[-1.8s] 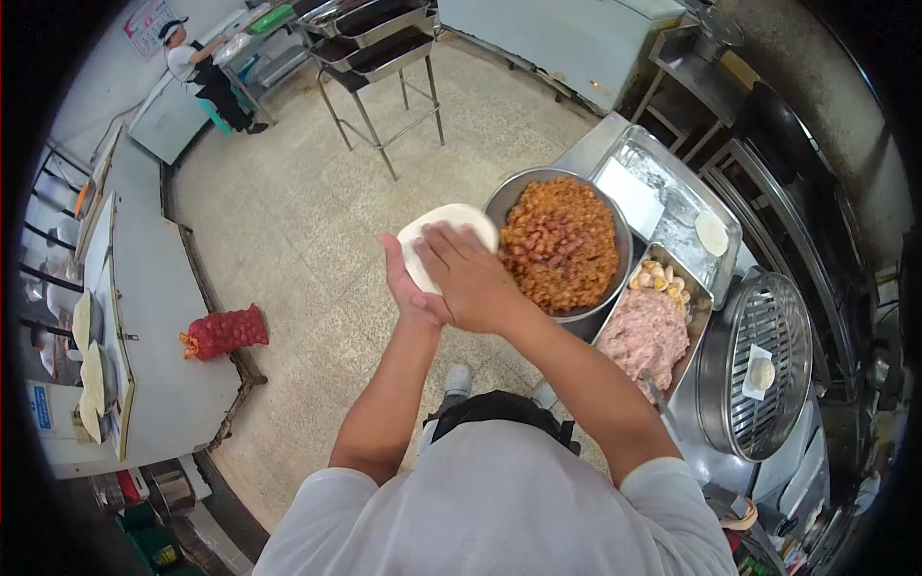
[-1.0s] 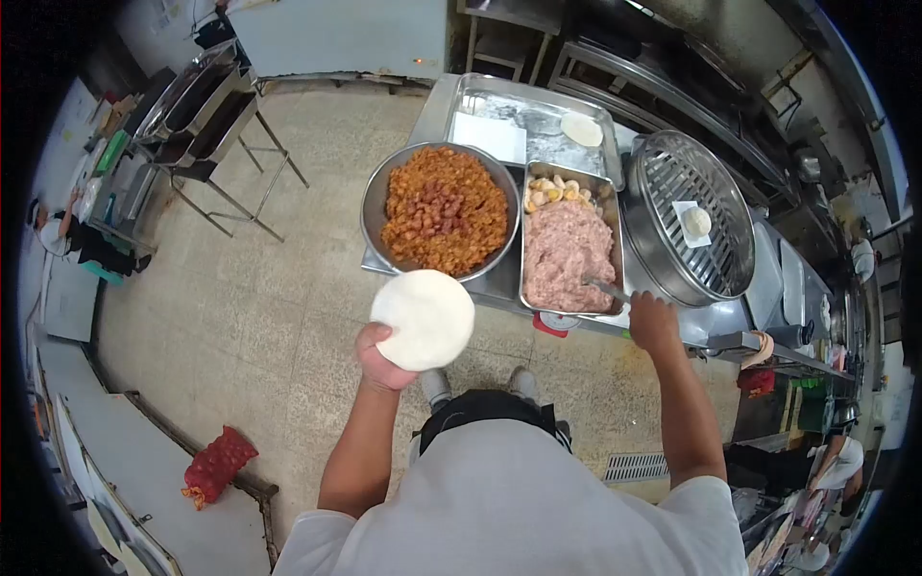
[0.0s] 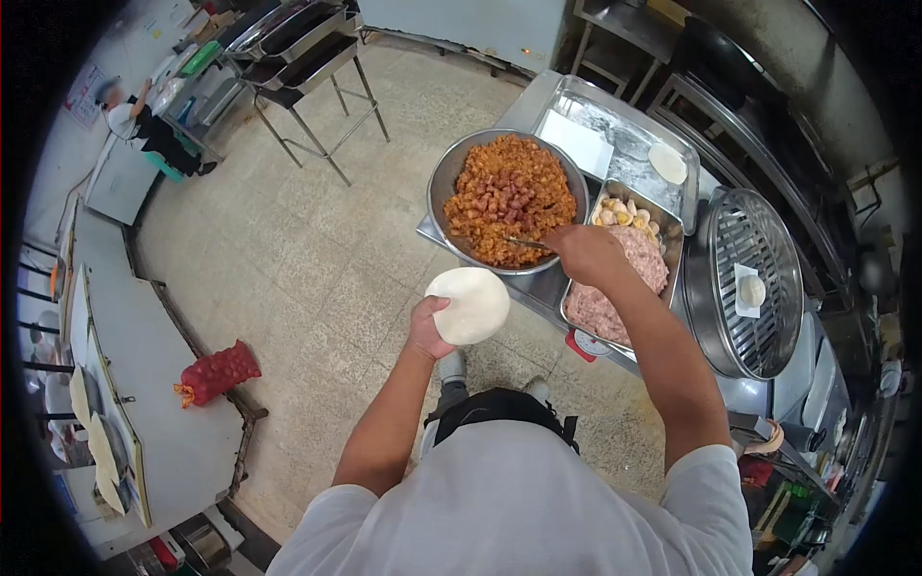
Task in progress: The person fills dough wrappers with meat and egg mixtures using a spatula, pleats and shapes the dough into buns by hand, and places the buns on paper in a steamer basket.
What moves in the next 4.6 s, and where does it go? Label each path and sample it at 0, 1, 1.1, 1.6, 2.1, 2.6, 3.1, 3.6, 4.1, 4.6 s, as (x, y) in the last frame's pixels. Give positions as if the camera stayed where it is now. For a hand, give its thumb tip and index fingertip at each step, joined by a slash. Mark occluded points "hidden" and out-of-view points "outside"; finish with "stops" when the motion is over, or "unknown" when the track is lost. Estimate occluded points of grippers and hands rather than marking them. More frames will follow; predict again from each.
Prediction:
round white dough wrapper: (467, 305) (454, 294) (450, 294) (442, 271) (447, 272) (438, 272) (475, 255) (419, 288) (452, 309) (459, 302)
flat metal spatula: (543, 246) (488, 286) (484, 303) (488, 293) (496, 295) (526, 293) (538, 278) (552, 277) (544, 262) (531, 271)
left hand: (442, 300)/(470, 280) (424, 280)/(453, 264) (422, 282)/(450, 267) (424, 261)/(435, 244) (430, 262)/(444, 243) (412, 257)/(442, 240) (438, 251)/(473, 225) (394, 287)/(415, 265) (427, 297)/(455, 284) (437, 292)/(457, 277)
right hand: (571, 252)/(558, 249) (524, 316)/(516, 305) (519, 329)/(510, 317) (535, 327)/(522, 313) (548, 327)/(536, 310) (574, 320)/(563, 305) (570, 318)/(565, 301) (587, 298)/(577, 288) (580, 269)/(570, 264) (565, 280)/(555, 272)

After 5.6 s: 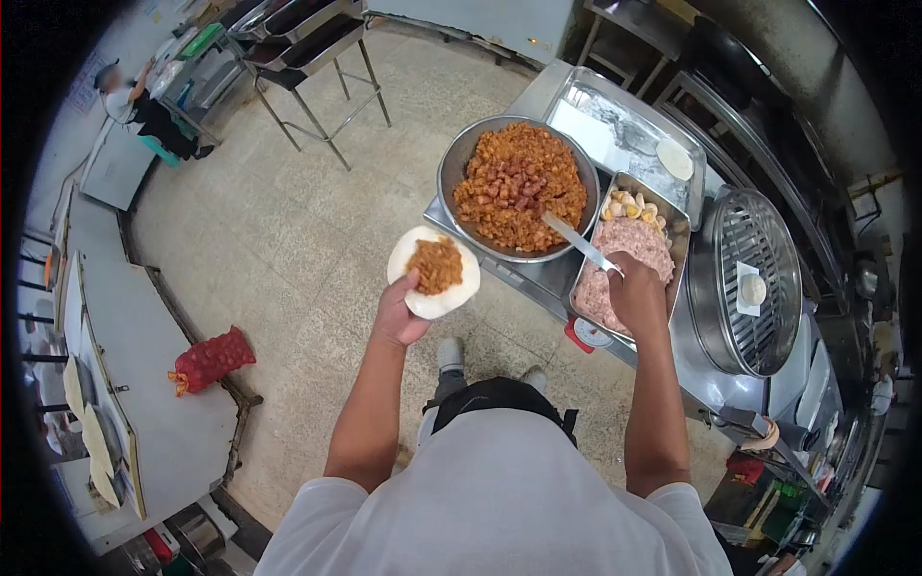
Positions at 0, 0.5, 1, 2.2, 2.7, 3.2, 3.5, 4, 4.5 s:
round white dough wrapper: (434, 272) (464, 276) (494, 237) (465, 249) (477, 268) (440, 283) (443, 286) (460, 280) (474, 275)
flat metal spatula: (585, 246) (575, 239) (577, 232) (549, 263) (534, 282) (564, 245) (544, 256) (512, 278) (522, 287)
left hand: (408, 268)/(428, 248) (436, 249)/(468, 242) (467, 217)/(492, 205) (429, 249)/(461, 228) (451, 260)/(477, 243) (413, 280)/(435, 260) (418, 285)/(440, 264) (442, 279)/(462, 259) (447, 260)/(478, 247)
right hand: (613, 272)/(605, 263) (596, 255)/(594, 246) (606, 269)/(605, 251) (589, 305)/(582, 287) (579, 316)/(571, 296) (586, 268)/(576, 256) (575, 273)/(565, 263) (558, 300)/(548, 290) (578, 299)/(562, 289)

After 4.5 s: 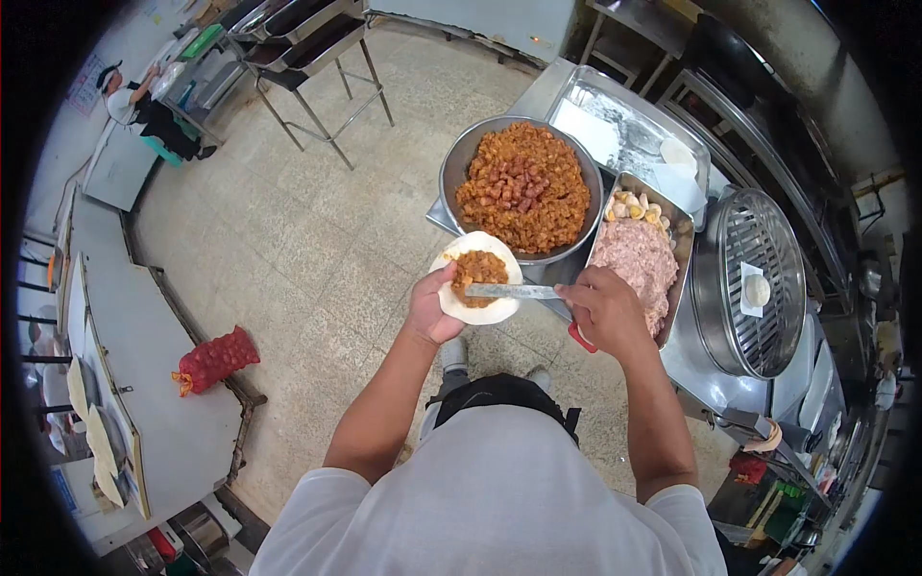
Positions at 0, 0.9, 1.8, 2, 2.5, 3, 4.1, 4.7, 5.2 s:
round white dough wrapper: (477, 278) (500, 251) (541, 313) (538, 313) (532, 299) (602, 281) (598, 270) (566, 253) (552, 265)
flat metal spatula: (524, 291) (544, 272) (637, 303) (629, 305) (626, 324) (648, 303) (635, 298) (663, 292) (635, 285)
left hand: (450, 264)/(481, 250) (468, 236)/(502, 223) (523, 291)/(549, 288) (518, 292)/(547, 289) (513, 283)/(539, 274) (589, 263)/(607, 257) (580, 266)/(599, 249) (554, 261)/(561, 225) (544, 257)/(554, 242)
right hand: (581, 302)/(565, 292) (593, 306)/(586, 292) (657, 319)/(651, 313) (651, 321)/(646, 316) (644, 332)/(640, 325) (667, 345)/(671, 330) (658, 340)/(661, 325) (683, 321)/(678, 308) (650, 306)/(646, 292)

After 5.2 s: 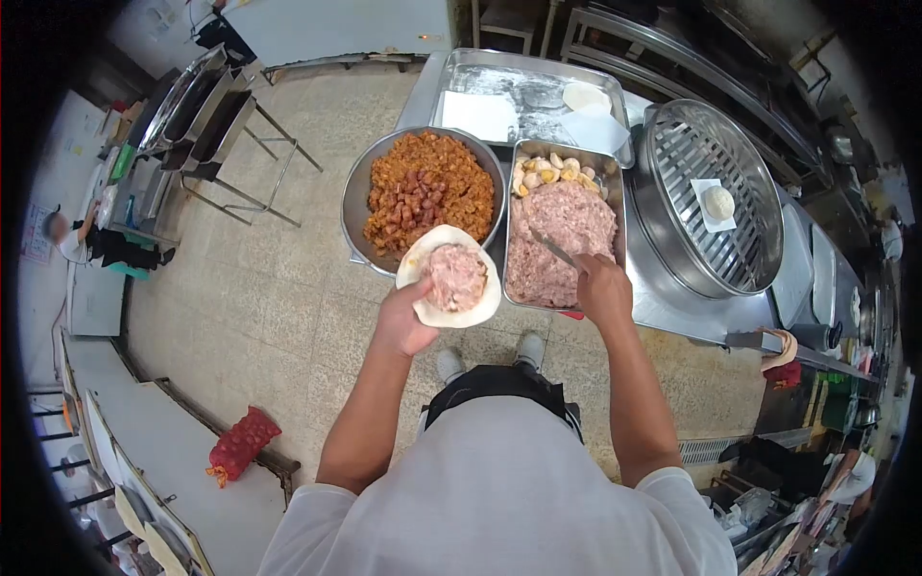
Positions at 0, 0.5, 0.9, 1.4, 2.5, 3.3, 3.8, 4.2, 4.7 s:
round white dough wrapper: (449, 276) (482, 275) (494, 266) (491, 264) (448, 261) (460, 256) (511, 253) (512, 251) (501, 251)
flat metal spatula: (562, 255) (587, 267) (555, 292) (568, 298) (574, 198) (569, 210) (568, 261) (600, 256) (551, 265)
boiled egg piece: hidden hidden hidden hidden hidden (526, 188) (507, 245) (511, 244) (501, 257)
left hand: (430, 276)/(450, 250) (454, 274)/(476, 252) (485, 271)/(497, 242) (457, 266)/(492, 236) (425, 262)/(441, 237) (434, 256)/(458, 234) (483, 241)/(515, 226) (478, 240)/(509, 220) (476, 243)/(502, 225)
right hand: (586, 271)/(578, 258) (610, 291)/(609, 283) (591, 323)/(588, 307) (598, 325)/(596, 309) (607, 211)/(599, 207) (596, 222)/(594, 216) (609, 270)/(604, 265) (650, 289)/(640, 270) (613, 294)/(599, 273)

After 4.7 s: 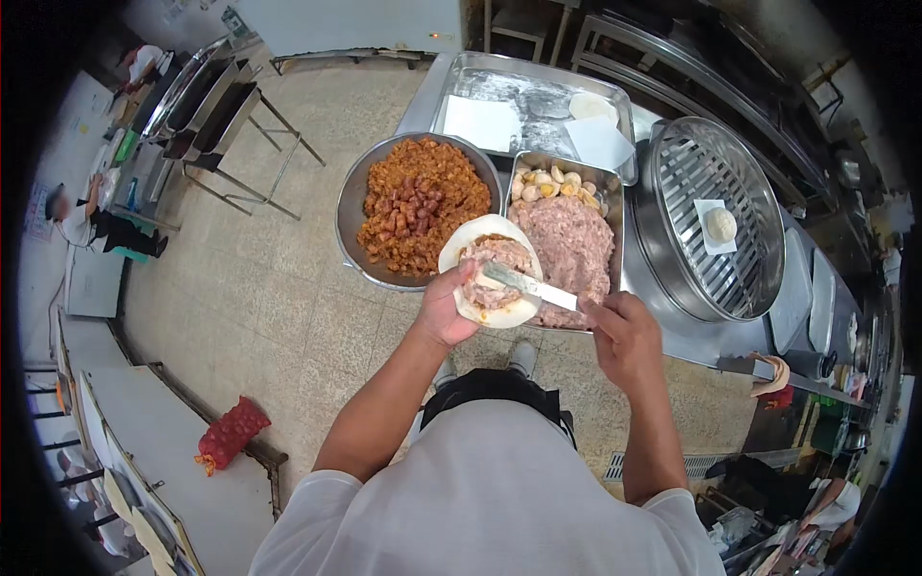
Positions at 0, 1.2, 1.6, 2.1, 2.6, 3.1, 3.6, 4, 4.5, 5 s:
round white dough wrapper: (491, 271) (507, 282) (527, 287) (539, 320) (527, 321) (521, 320) (520, 317) (518, 317) (507, 304) (514, 288)
flat metal spatula: (540, 289) (575, 300) (630, 314) (643, 321) stops
boiled egg piece: (491, 276) (515, 290) (532, 293) (543, 332) (530, 330) (520, 326) (519, 318) (517, 318) (504, 308) (511, 290)
left hand: (466, 262)/(494, 243) (488, 263)/(516, 256) (493, 268)/(532, 254) (534, 304)/(545, 293) (508, 315)/(520, 283) (520, 326)/(523, 283) (523, 300)/(525, 284) (517, 305)/(519, 280) (509, 280)/(517, 266) (510, 272)/(514, 249)
right hand: (602, 322)/(589, 301) (630, 323)/(624, 309) (663, 327)/(662, 322) (596, 296)/(541, 287) (593, 294)/(540, 287) (553, 293)/(518, 288) (560, 287)/(522, 282) (569, 288)/(527, 280) (550, 282)/(515, 272) (570, 258)/(534, 250)

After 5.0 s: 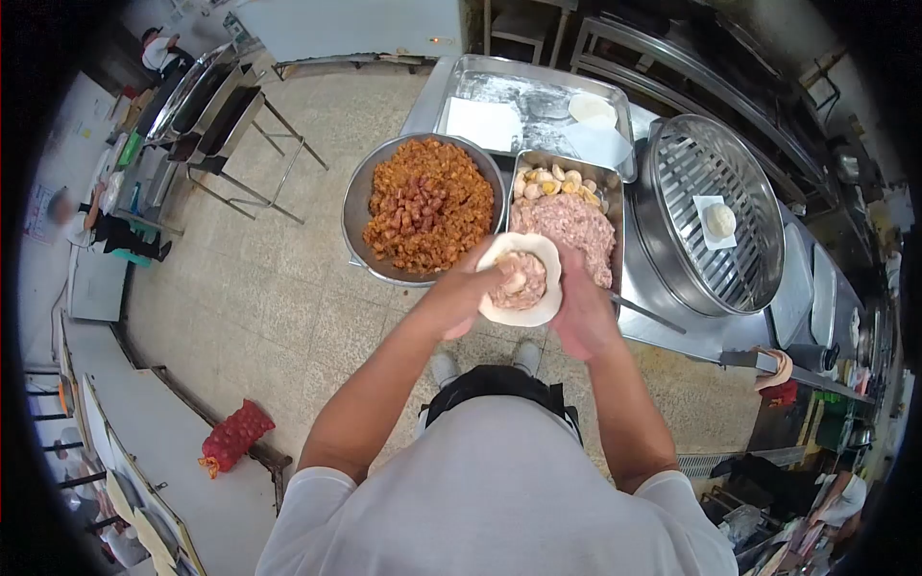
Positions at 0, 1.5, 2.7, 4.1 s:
round white dough wrapper: (519, 279) (497, 275) (450, 278) (437, 282)
boiled egg piece: (516, 281) (500, 278) (458, 274) (450, 282)
left hand: (514, 263)/(518, 242) (495, 257)/(499, 238) (389, 227)/(460, 226) (370, 230)/(454, 228)
right hand: (572, 249)/(537, 242) (528, 244)/(503, 246) (498, 274)/(491, 265) (500, 271)/(508, 271)

